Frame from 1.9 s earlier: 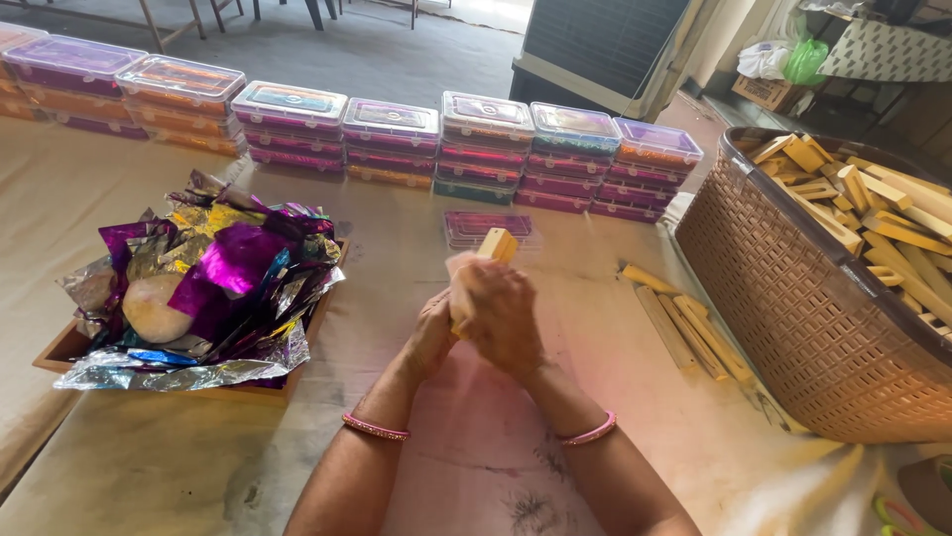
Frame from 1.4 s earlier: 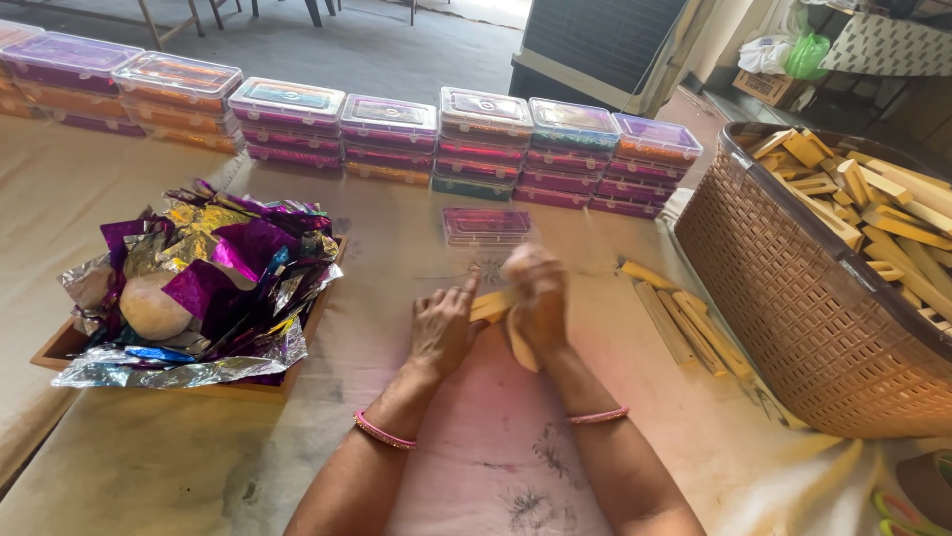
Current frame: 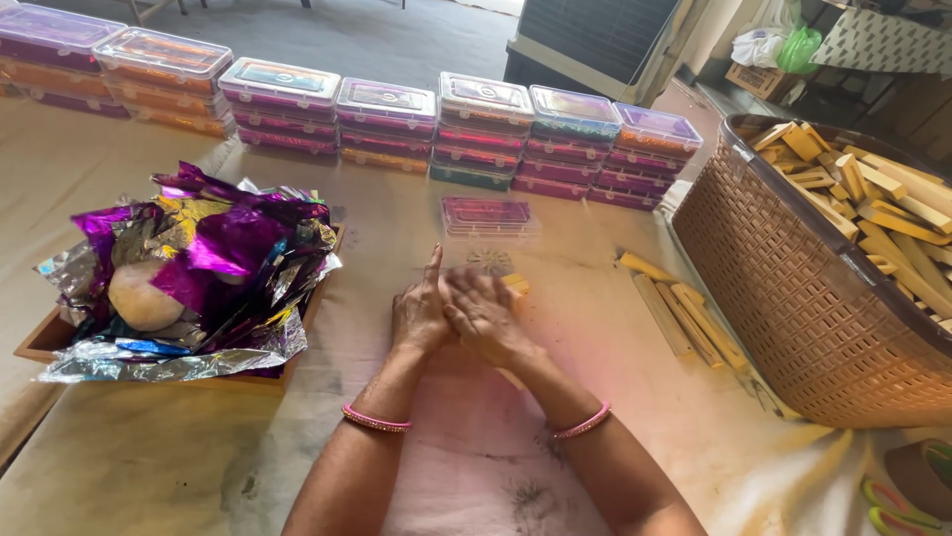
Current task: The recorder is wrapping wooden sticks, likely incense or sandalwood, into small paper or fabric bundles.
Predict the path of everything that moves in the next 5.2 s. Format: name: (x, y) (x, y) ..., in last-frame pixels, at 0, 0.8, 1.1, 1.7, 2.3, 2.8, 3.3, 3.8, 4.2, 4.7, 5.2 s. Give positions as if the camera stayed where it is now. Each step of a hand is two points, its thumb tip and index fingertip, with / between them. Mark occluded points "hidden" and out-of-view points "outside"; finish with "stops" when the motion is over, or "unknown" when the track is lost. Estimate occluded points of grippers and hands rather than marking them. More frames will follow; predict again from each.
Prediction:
bunch of yellow wooden sticks: (479, 295) (481, 298) (486, 299) (485, 273) (506, 311) (497, 289) (493, 294) (458, 276) (477, 304) (486, 304) (487, 303)
pale peach cloth: (491, 328) (493, 309) (517, 324) (506, 299) (525, 299) (489, 278) (517, 281) (499, 318) (505, 317) (537, 328) (527, 325)
left hand: (460, 319)/(431, 245) (459, 309)/(434, 243) (470, 320)/(466, 267) (475, 278)/(485, 263) (495, 305)/(510, 297) (470, 284)/(490, 275) (483, 292)/(502, 283) (457, 277)/(423, 237) (471, 327)/(455, 275) (472, 332)/(446, 252) (472, 329)/(444, 250)
right hand: (452, 311)/(449, 281) (458, 307)/(458, 281) (506, 282)/(508, 263) (530, 267)/(532, 242) (539, 259)/(529, 259) (471, 303)/(481, 260) (529, 267)/(560, 234) (489, 297)/(497, 277) (491, 294)/(489, 275) (519, 285)/(516, 272) (504, 290)/(513, 262)

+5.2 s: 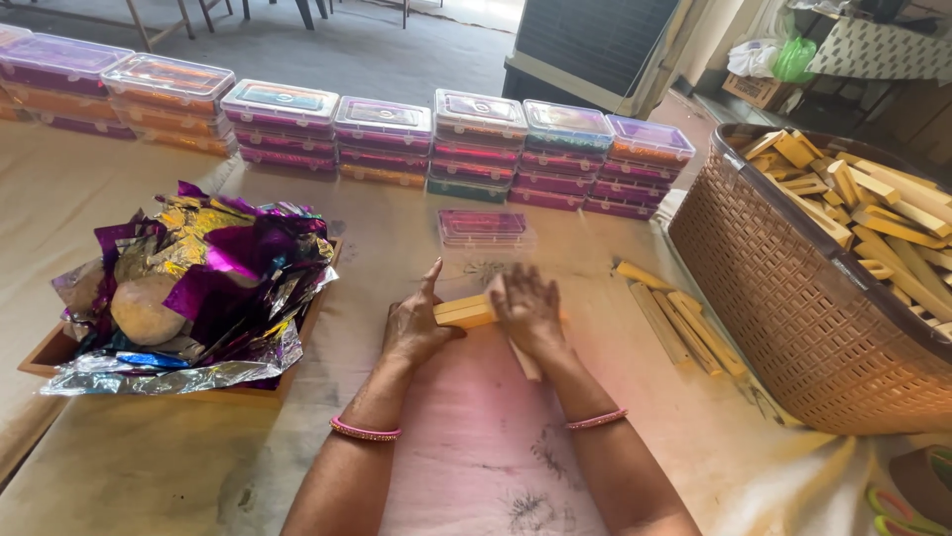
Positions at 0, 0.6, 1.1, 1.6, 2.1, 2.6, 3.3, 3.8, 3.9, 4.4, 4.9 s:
bunch of yellow wooden sticks: (479, 310) (475, 307) (464, 312) (478, 310) (482, 282) (506, 315) (464, 290) (466, 315) (473, 314) stops
pale peach cloth: (521, 332) (522, 326) (528, 315) (540, 326) (525, 322) (524, 323) (510, 335) (509, 328) (509, 325) (503, 326) (516, 341)
left hand: (465, 336)/(436, 258) (465, 335)/(438, 261) (465, 336)/(444, 270) (467, 336)/(458, 290) (474, 305)/(471, 279) (494, 312)/(511, 301) (451, 292)/(426, 262) (464, 338)/(453, 290) (453, 331)/(442, 268) (453, 338)/(435, 263) (470, 333)/(464, 295)
right hand: (497, 297)/(505, 269) (491, 321)/(485, 291) (467, 329)/(451, 298) (517, 319)/(507, 289) (505, 301)/(499, 272) (533, 271)/(535, 257) (496, 309)/(494, 277) (464, 329)/(456, 294) (446, 336)/(441, 304) (446, 326)/(446, 318) (502, 290)/(503, 287)

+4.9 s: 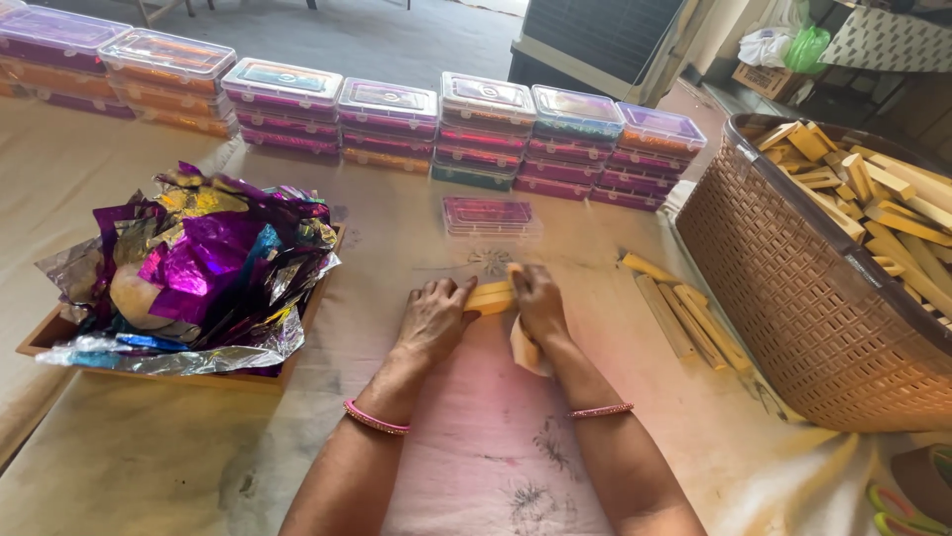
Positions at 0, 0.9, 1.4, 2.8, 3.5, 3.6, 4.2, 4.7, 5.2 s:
bunch of yellow wooden sticks: (485, 298) (490, 290) (481, 300) (477, 297) (473, 300) (475, 299) (498, 303) (495, 274) (497, 276)
pale peach cloth: (522, 325) (512, 293) (515, 316) (503, 319) (500, 326) (510, 321) (506, 288) (511, 264) (532, 296)
left hand: (476, 315)/(472, 277) (491, 302)/(481, 272) (479, 324)/(452, 245) (466, 314)/(438, 244) (467, 311)/(436, 242) (481, 321)/(446, 244) (486, 294)/(503, 291) (468, 283)/(485, 272) (474, 287)/(491, 277)
right hand: (509, 273)/(511, 270) (519, 266)/(509, 262) (510, 267)/(514, 267) (467, 294)/(469, 279) (466, 298)/(464, 279) (492, 285)/(492, 265) (496, 278)/(504, 246) (449, 326)/(449, 277) (566, 262)/(555, 260)

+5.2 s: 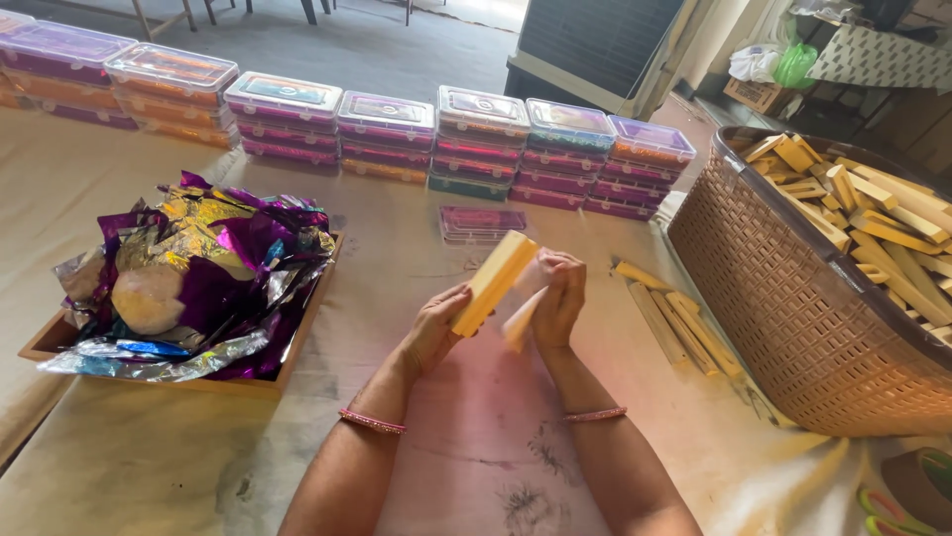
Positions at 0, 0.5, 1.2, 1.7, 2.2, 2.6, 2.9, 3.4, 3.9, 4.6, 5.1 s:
bunch of yellow wooden sticks: (492, 283) (505, 307) (467, 300) stops
pale peach cloth: (527, 302) (548, 263) (501, 305) (499, 317) (492, 315) (472, 327) (503, 319) (496, 319) (500, 324) (509, 322) (503, 316)
left hand: (469, 293)/(487, 284) (487, 307)/(503, 301) (462, 325)/(425, 251) (465, 329)/(423, 250) (457, 322)/(424, 251) (458, 336)/(428, 253) (454, 336)/(430, 254) (454, 337)/(431, 258) stops
right hand: (560, 268)/(549, 267) (516, 281)/(513, 267) (483, 295)/(480, 272) (491, 285)/(484, 297) (470, 297)/(471, 287) (451, 317)/(445, 303) (497, 282)/(491, 283) (470, 299)/(475, 288) (483, 291)/(483, 306) (484, 293)/(489, 282) (476, 299)/(488, 270)

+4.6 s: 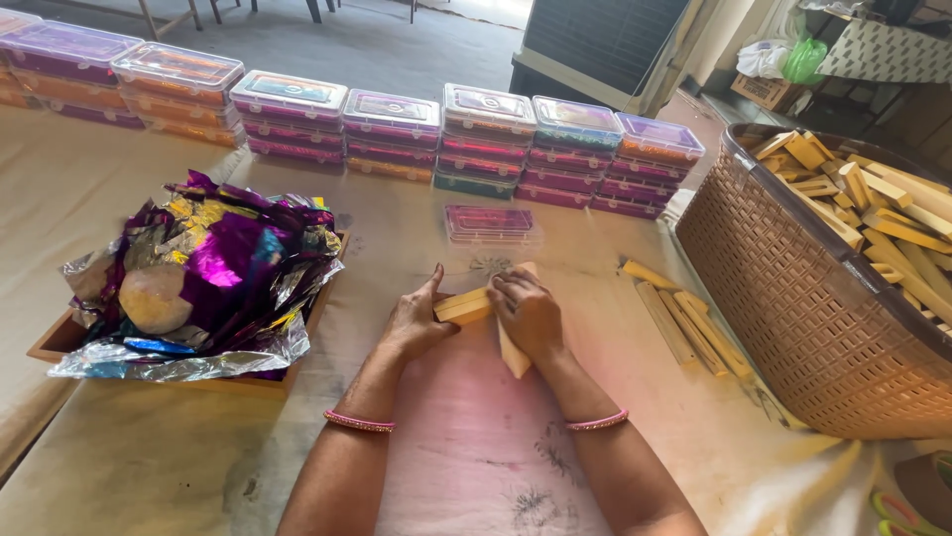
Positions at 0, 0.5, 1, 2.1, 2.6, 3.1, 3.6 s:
bunch of yellow wooden sticks: (474, 302) (472, 304) (471, 302) (475, 271) (489, 299) (503, 304) (488, 310)
pale peach cloth: (513, 322) (507, 316) (491, 323) (474, 294) (506, 300) (538, 291) (521, 299)
left hand: (456, 331)/(435, 260) (456, 329)/(437, 260) (458, 325)/(441, 257) (445, 274)/(466, 258) (477, 300)/(494, 282) (478, 308)/(499, 296) (471, 298)/(490, 289)
right hand: (488, 292)/(493, 281) (480, 299)/(492, 269) (460, 309)/(458, 281) (446, 319)/(456, 264) (486, 292)/(510, 249) (519, 278)/(549, 240) (475, 304)/(485, 257)

